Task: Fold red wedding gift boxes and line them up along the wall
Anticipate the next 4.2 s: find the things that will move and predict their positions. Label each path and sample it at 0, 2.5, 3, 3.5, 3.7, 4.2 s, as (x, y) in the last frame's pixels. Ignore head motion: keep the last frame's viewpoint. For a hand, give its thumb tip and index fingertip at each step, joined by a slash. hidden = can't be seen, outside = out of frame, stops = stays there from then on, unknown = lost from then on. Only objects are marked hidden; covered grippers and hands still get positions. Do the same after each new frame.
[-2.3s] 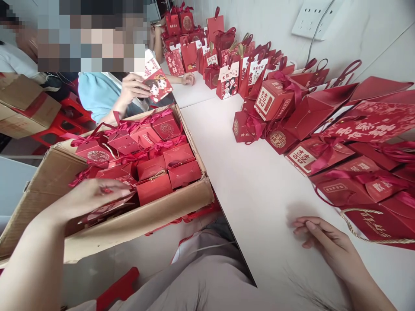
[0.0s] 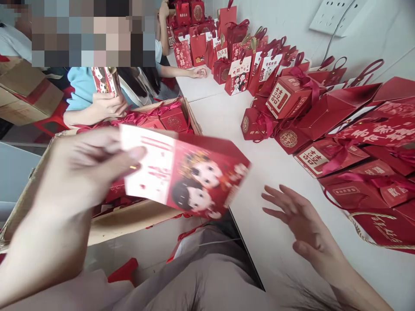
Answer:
red and white gift box with cartoon couple: (187, 173) hidden (245, 212) (109, 135) (96, 152) (124, 170)
left hand: (156, 155)/(158, 140) (134, 181)/(135, 178) (122, 183)/(125, 181) (120, 188)/(125, 183) (117, 188)/(127, 180) (106, 176)/(120, 183)

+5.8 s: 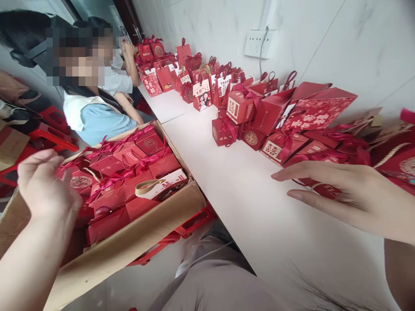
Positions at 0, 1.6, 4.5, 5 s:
left hand: (62, 159)/(56, 149) (252, 132)/(266, 113) (320, 169)/(303, 178) (322, 175)/(313, 177)

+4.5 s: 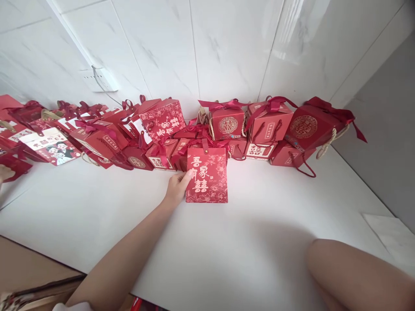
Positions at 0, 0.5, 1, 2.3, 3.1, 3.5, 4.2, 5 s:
red floral gift box with gold characters: (207, 175) (210, 178) (207, 178) (213, 176) (219, 174) (212, 173) (215, 172) (201, 177)
left hand: (192, 171)/(194, 182) (195, 175)/(197, 178) (192, 173)/(195, 169) (183, 172)/(198, 162) (207, 202)/(205, 165) (202, 192)/(192, 155) (197, 187)/(193, 159) (188, 169)/(190, 163)

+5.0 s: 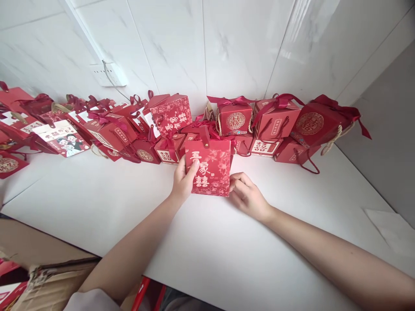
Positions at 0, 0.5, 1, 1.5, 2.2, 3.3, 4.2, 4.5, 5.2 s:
red floral gift box with gold characters: (209, 168) (216, 174) (221, 177) (215, 171) (215, 159) (218, 155) (210, 173) (208, 177) (208, 182)
left hand: (197, 160)/(198, 155) (202, 166)/(202, 160) (212, 176)/(208, 150) (209, 172)/(210, 153) (202, 162)/(206, 160) (207, 172)/(211, 167) (195, 163)/(199, 159) (206, 168)/(196, 158) (204, 167)/(203, 167)
right hand: (233, 191)/(229, 193) (235, 183)/(231, 182) (228, 194)/(232, 167) (226, 202)/(242, 166) (229, 186)/(233, 162) (231, 185)/(233, 163) (227, 183)/(229, 181) (226, 189)/(227, 176) (228, 167)/(219, 167)

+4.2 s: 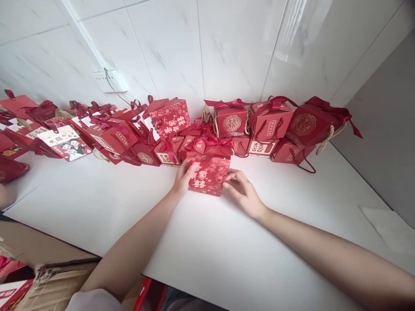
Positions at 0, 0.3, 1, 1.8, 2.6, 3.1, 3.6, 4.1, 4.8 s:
red floral gift box with gold characters: (209, 175) (206, 178) (206, 182) stops
left hand: (194, 165)/(198, 161) (204, 170)/(195, 159) (202, 168)/(201, 168) (204, 168)/(201, 166) (201, 169)/(198, 165) (198, 169)/(198, 170) (194, 167)/(198, 169) (199, 169)/(197, 171) (195, 169)/(196, 161)
right hand: (225, 183)/(227, 181) (223, 190)/(223, 177) (224, 168)/(216, 168) (208, 157)/(208, 148) (207, 164)/(205, 166) (206, 166)/(206, 168) (205, 166)/(206, 167) (203, 168)/(207, 169) (205, 163)/(206, 170)

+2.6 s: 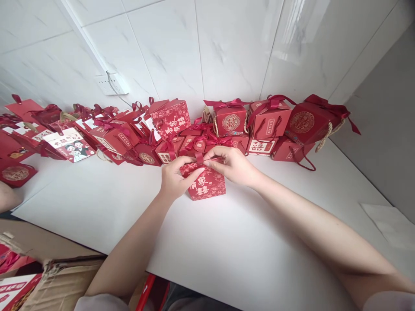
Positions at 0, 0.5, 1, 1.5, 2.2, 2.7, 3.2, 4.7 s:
right hand: (206, 162)/(204, 164) (206, 165)/(205, 166) (205, 164)/(206, 165) (203, 166)/(207, 167) (204, 161)/(205, 168) (202, 171)/(208, 172) (202, 166)/(213, 176) (205, 174)/(207, 166)

